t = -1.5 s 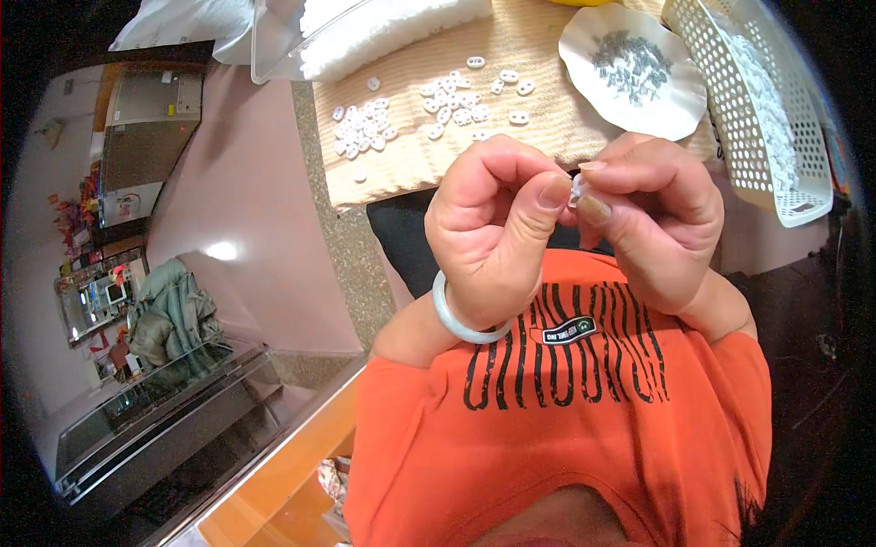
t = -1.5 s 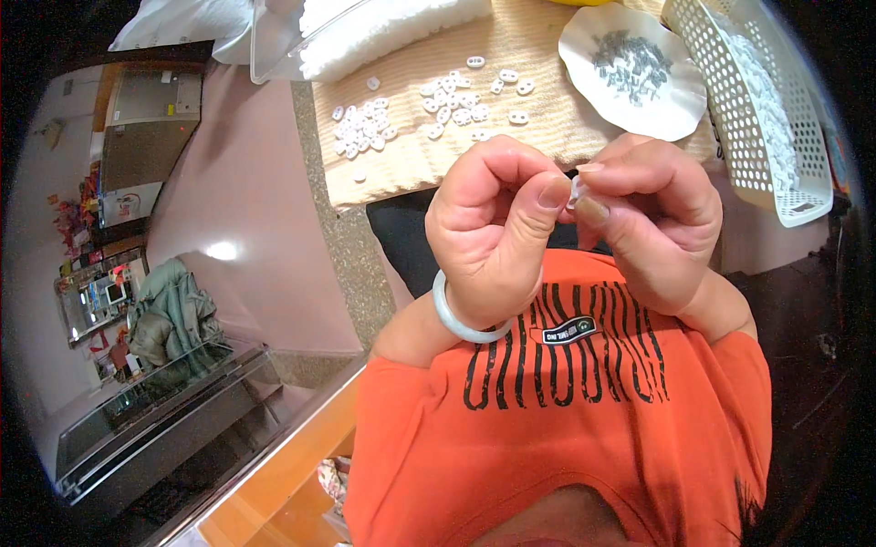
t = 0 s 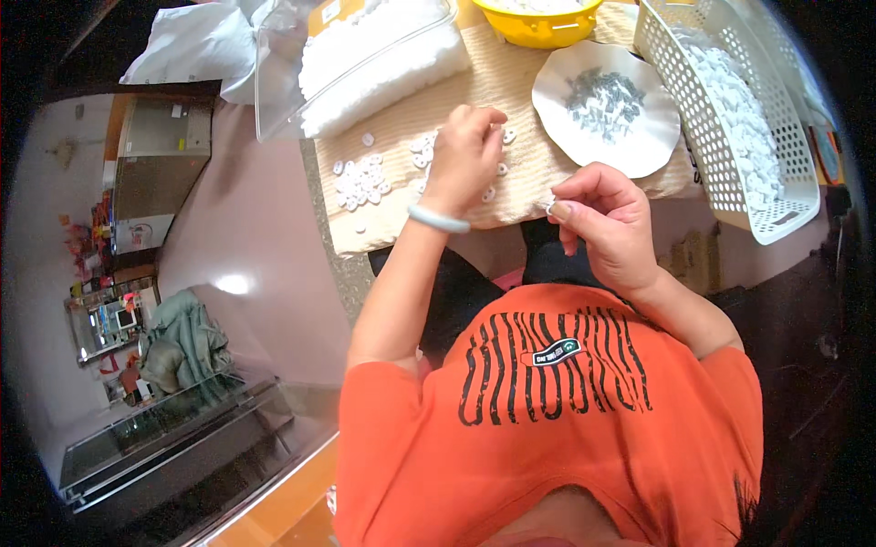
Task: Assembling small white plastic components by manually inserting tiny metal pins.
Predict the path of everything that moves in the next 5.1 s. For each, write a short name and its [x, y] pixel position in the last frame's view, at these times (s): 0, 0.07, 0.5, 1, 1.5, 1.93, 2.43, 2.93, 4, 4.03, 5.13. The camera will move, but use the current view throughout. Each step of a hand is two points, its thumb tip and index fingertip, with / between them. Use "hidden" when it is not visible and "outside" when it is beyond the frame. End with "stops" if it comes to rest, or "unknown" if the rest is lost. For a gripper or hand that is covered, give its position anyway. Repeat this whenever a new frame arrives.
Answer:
white oval two-hole plastic housing: [495, 127] [504, 133] [549, 233] [519, 252] [509, 256] [507, 257] [510, 253] [511, 253] [518, 246] [518, 246] [509, 249]
small white plastic plunger insert: [550, 206] [559, 205] [582, 213] [543, 221] [535, 241] [542, 250] [545, 244] [542, 243] hidden hidden [531, 257]
tiny metal spring pin: [542, 204] [545, 204] [572, 210] [534, 219] [526, 244] [532, 252] [535, 247] [532, 244] hidden hidden hidden
left hand: [498, 133]/[497, 121] [508, 140]/[509, 126] [551, 245]/[557, 199] [537, 264]/[526, 217] [523, 251]/[505, 206] [508, 252]/[508, 220] [509, 252]/[503, 225] [515, 251]/[511, 233] [522, 235]/[521, 219] [522, 234]/[520, 217] [516, 242]/[512, 240]
right hand: [559, 208]/[559, 195] [568, 204]/[569, 191] [594, 220]/[597, 196] [556, 231]/[552, 212] [554, 249]/[549, 234] [560, 248]/[551, 235] [562, 247]/[555, 231] [560, 247]/[552, 232] [546, 244]/[543, 230] [545, 242]/[543, 228] [539, 283]/[519, 226]

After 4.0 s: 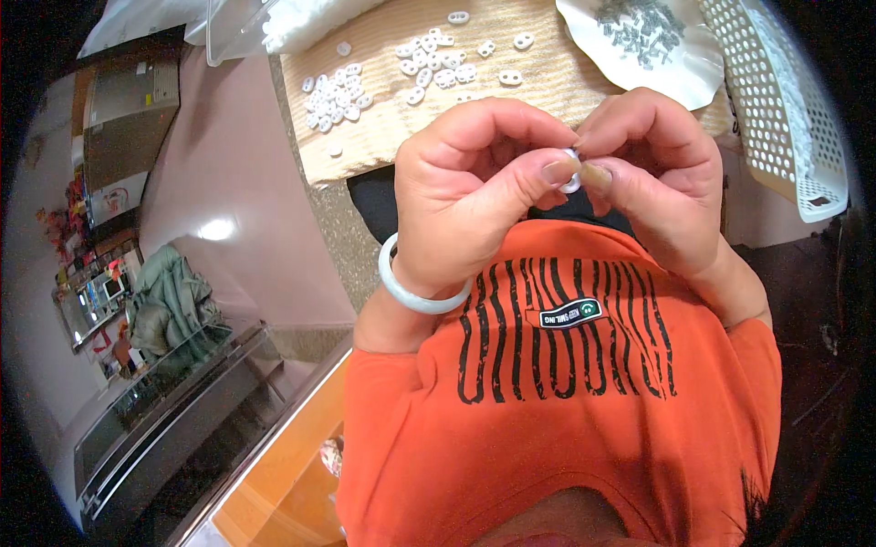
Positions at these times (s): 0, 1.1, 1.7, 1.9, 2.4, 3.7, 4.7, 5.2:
white oval two-hole plastic housing: [569, 174] [570, 179] [576, 181] [577, 186] [586, 200] [584, 178] [587, 186] [595, 173]
left hand: [563, 158]/[559, 134] [555, 168]/[548, 164] [562, 157]/[558, 189] [561, 166]/[562, 195] [551, 179]/[578, 199] [557, 169]/[574, 192] [571, 188]/[566, 158] [569, 172]/[573, 185]
right hand: [596, 172]/[593, 153] [583, 227]/[557, 147] [569, 215]/[561, 151] [569, 223]/[566, 160] [571, 231]/[573, 176] [574, 203]/[580, 165] [572, 197]/[583, 166] [591, 211]/[587, 146]

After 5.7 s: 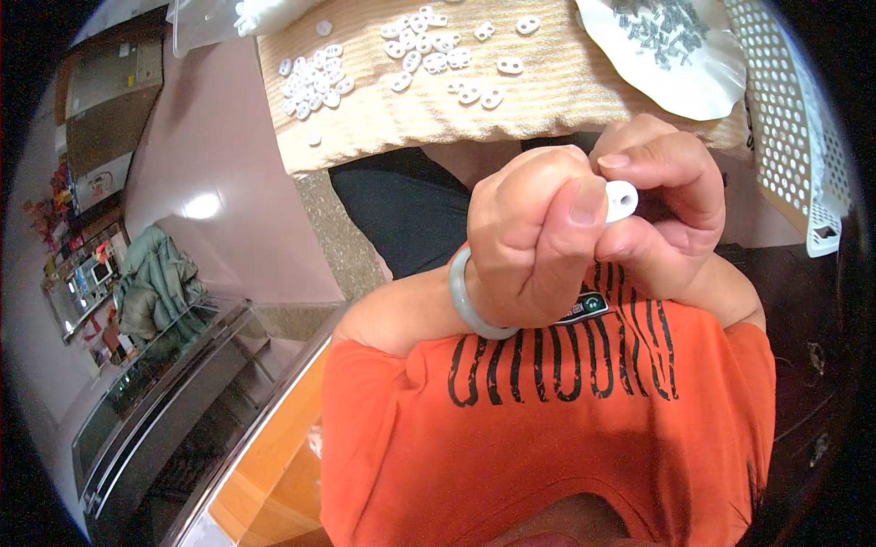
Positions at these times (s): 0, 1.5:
left hand: [598, 205]/[591, 217] [530, 34]/[525, 38]
right hand: [592, 255]/[611, 172] [508, 172]/[514, 161]

